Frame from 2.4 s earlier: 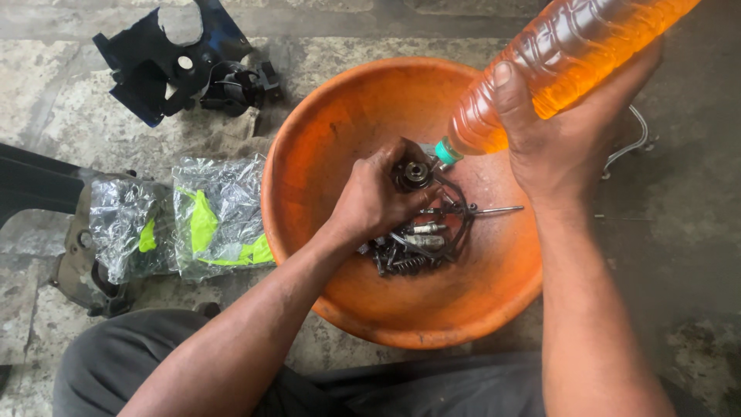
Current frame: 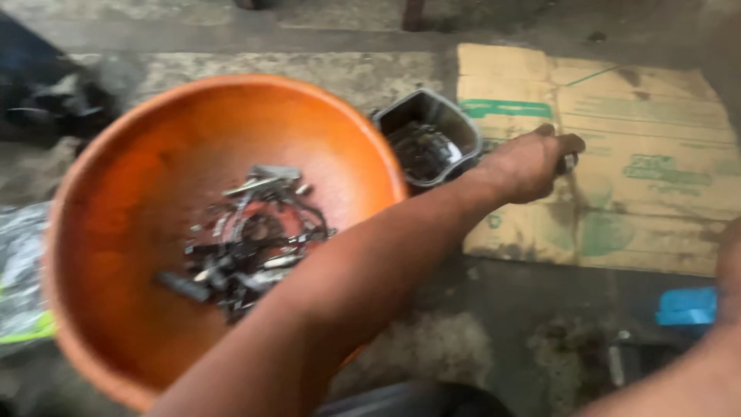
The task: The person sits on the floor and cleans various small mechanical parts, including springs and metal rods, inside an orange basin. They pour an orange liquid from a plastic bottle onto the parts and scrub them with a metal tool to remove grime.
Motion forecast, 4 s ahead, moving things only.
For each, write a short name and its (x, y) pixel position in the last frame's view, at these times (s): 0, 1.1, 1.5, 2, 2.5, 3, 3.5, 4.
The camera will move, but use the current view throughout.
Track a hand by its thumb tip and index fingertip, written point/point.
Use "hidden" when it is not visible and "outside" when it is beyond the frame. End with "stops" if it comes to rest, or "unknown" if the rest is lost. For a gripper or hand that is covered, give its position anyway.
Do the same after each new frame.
plastic bottle of orange liquid with teal cap: hidden (573, 113) (429, 110) (445, 102) (397, 127) (390, 111) (384, 113) (397, 110)
small metal rocker arm: hidden hidden hidden (225, 147) (268, 165) (266, 173) (281, 179) (238, 155)
left hand: (547, 169)/(580, 146) (268, 219)/(275, 203) (279, 272)/(294, 233) (241, 157)/(246, 154) (290, 176)/(286, 172) (288, 177)/(297, 175) (276, 154)/(301, 170) (231, 125)/(267, 149)
right hand: outside (583, 60)/(559, 45) (454, 76)/(417, 80) (471, 74)/(429, 85) (396, 97)/(387, 106) (373, 95)/(401, 83) (371, 88)/(393, 80) (389, 82)/(388, 90)

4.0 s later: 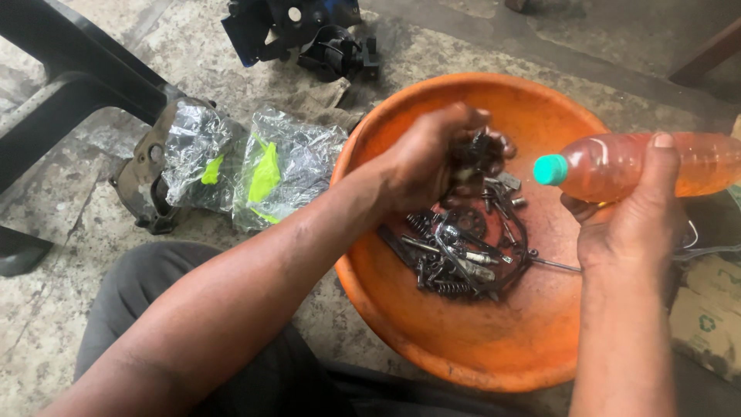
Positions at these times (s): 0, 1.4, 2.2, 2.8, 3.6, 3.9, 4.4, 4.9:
plastic bottle of orange liquid with teal cap: (648, 166) (656, 164) (657, 155) (655, 155) (645, 151) (653, 155) (643, 150) (640, 155)
small metal rocker arm: (477, 153) (495, 188) (492, 177) (484, 184) (486, 189) (491, 193) (471, 200) (473, 180)
left hand: (488, 125)/(507, 158) (498, 179)/(502, 192) (496, 185)/(514, 175) (504, 194)/(511, 187) (500, 187)/(508, 200) (510, 197)/(510, 197) (497, 169)/(508, 199) (499, 187)/(489, 197)
right hand: (669, 139)/(637, 141) (659, 139)/(684, 135) (650, 137)/(678, 132) (654, 136)/(677, 131) (637, 133)/(664, 128) (650, 136)/(681, 132) (630, 133)/(669, 126) (629, 140)/(669, 130)

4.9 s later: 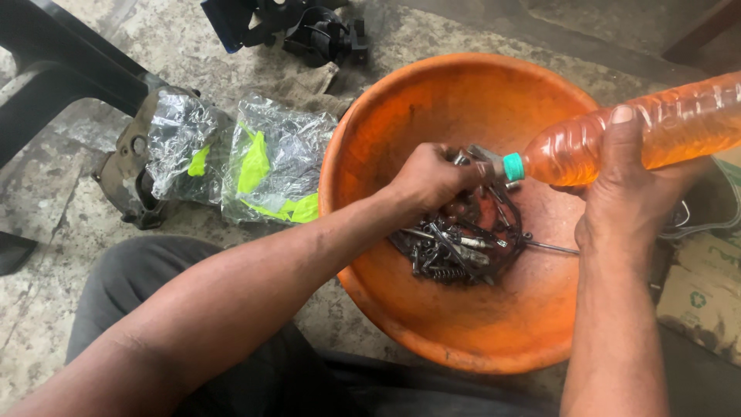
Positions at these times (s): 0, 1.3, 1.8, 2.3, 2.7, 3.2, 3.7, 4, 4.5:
plastic bottle of orange liquid with teal cap: (634, 133) (661, 149) (662, 137) (673, 135) (667, 134) (666, 129) (663, 130) (666, 126) (676, 126)
small metal rocker arm: (467, 164) (483, 197) (474, 182) (474, 182) (468, 177) (474, 186) (462, 172) (478, 190) (484, 191)
left hand: (493, 171)/(483, 181) (497, 203)/(511, 193) (480, 181)/(491, 189) (485, 167)/(485, 184) (496, 181)/(492, 190) (484, 172)/(493, 190) (495, 192)/(494, 192) (491, 182)/(499, 198) (494, 181)/(504, 193)
right hand: (623, 118)/(663, 107) (615, 139)/(679, 138) (619, 120)/(681, 121) (628, 125)/(668, 130) (622, 125)/(673, 127) (610, 122)/(644, 118) (607, 124)/(656, 121) (611, 121)/(653, 117) (623, 120)/(674, 117)

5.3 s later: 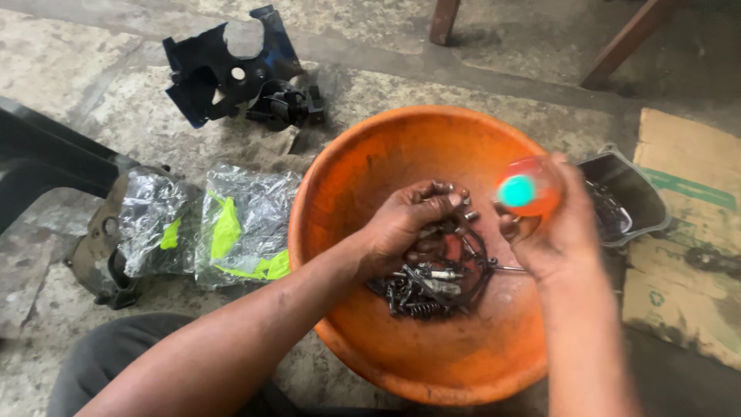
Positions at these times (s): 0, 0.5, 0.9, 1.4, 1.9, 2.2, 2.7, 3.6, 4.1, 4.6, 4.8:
plastic bottle of orange liquid with teal cap: (530, 189) (653, 279) (644, 276) (634, 271) stops
small metal rocker arm: (435, 220) (408, 191) (410, 193) (412, 199) (420, 178) (435, 195) (438, 200) (440, 198) (440, 197) (440, 207) (443, 199)
flat grey metal scraper blade: (447, 190) (447, 190) (447, 190) (447, 190) (454, 193) (503, 208) (503, 178) (503, 182) (499, 186) (486, 186) (516, 179)
left hand: (450, 197)/(459, 206) (418, 203)/(424, 190) (420, 202)/(425, 194) (416, 170)/(426, 185) (422, 188)/(427, 177) (445, 213)/(448, 186) (455, 217)/(445, 192) (456, 216)/(442, 189) (458, 214)/(444, 188) (455, 223)/(442, 188) (457, 217)/(440, 186)
right hand: (560, 155)/(537, 160) (691, 257)/(670, 254) (662, 259)/(642, 255) (596, 232)/(595, 219) (472, 196)/(476, 190) (505, 209)/(523, 191) (496, 186)/(532, 142) (500, 187)/(543, 152) (496, 189)/(539, 155) (485, 191)/(521, 151) (512, 180)/(551, 145)

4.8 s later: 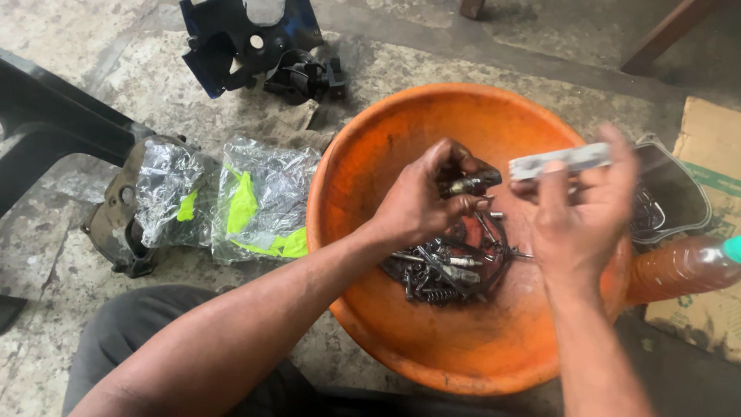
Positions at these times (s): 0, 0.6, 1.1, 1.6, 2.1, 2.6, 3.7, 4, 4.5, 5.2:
small metal rocker arm: (470, 183) (467, 180) (462, 177) (467, 172) (458, 152) (454, 163) (469, 163) (474, 161) (462, 158) (470, 170)
flat grey metal scraper blade: (559, 162) (542, 162) (528, 163) (524, 164) (531, 172) (525, 166) (522, 154) (517, 160) (488, 181) (501, 166)
left hand: (484, 203)/(467, 170) (479, 200)/(467, 172) (480, 197)/(469, 164) (476, 189)/(471, 163) (462, 164)/(466, 136) (445, 145)/(459, 133) (460, 149)/(480, 143) (469, 147)/(482, 140) (450, 148)/(462, 144) (447, 155)/(462, 146)
right hand: (548, 165)/(594, 129) (535, 167)/(584, 128) (525, 165)/(555, 129) (539, 167)/(548, 154) (534, 181)/(539, 166) (519, 181)/(521, 153) (511, 169)/(516, 141) (502, 171)/(510, 140) (469, 188)/(472, 158) (502, 164)/(507, 154)

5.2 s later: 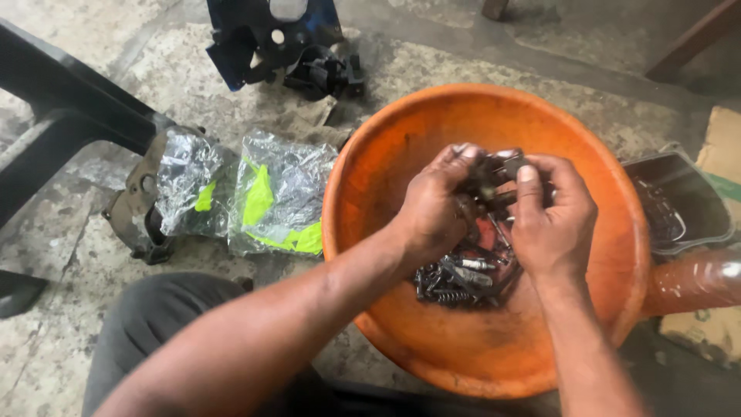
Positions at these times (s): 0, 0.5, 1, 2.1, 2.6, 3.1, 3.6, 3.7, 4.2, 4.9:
small metal rocker arm: (486, 174) (461, 181) (464, 172) (464, 190) (465, 197) (472, 199) (461, 199) (453, 192) (463, 199) (475, 190)
flat grey metal scraper blade: (521, 171) (491, 177) (457, 188) (485, 192) (543, 184) (494, 197) (547, 204) (541, 201) (516, 191) (580, 148)
left hand: (463, 158)/(479, 149) (428, 150)/(457, 160) (431, 154)/(456, 164) (437, 139)/(477, 164) (430, 127)/(479, 179) (465, 138)/(501, 203) (439, 141)/(484, 169) (421, 141)/(478, 163) (449, 150)/(481, 186) (452, 141)/(506, 160)
right hand: (520, 169)/(525, 159) (481, 176)/(487, 160) (455, 190)/(458, 179) (476, 182)/(474, 166) (509, 184)/(523, 157) (487, 200)/(489, 187) (523, 203)/(535, 190) (530, 187)/(518, 174) (517, 198)/(506, 173) (576, 147)/(616, 116)

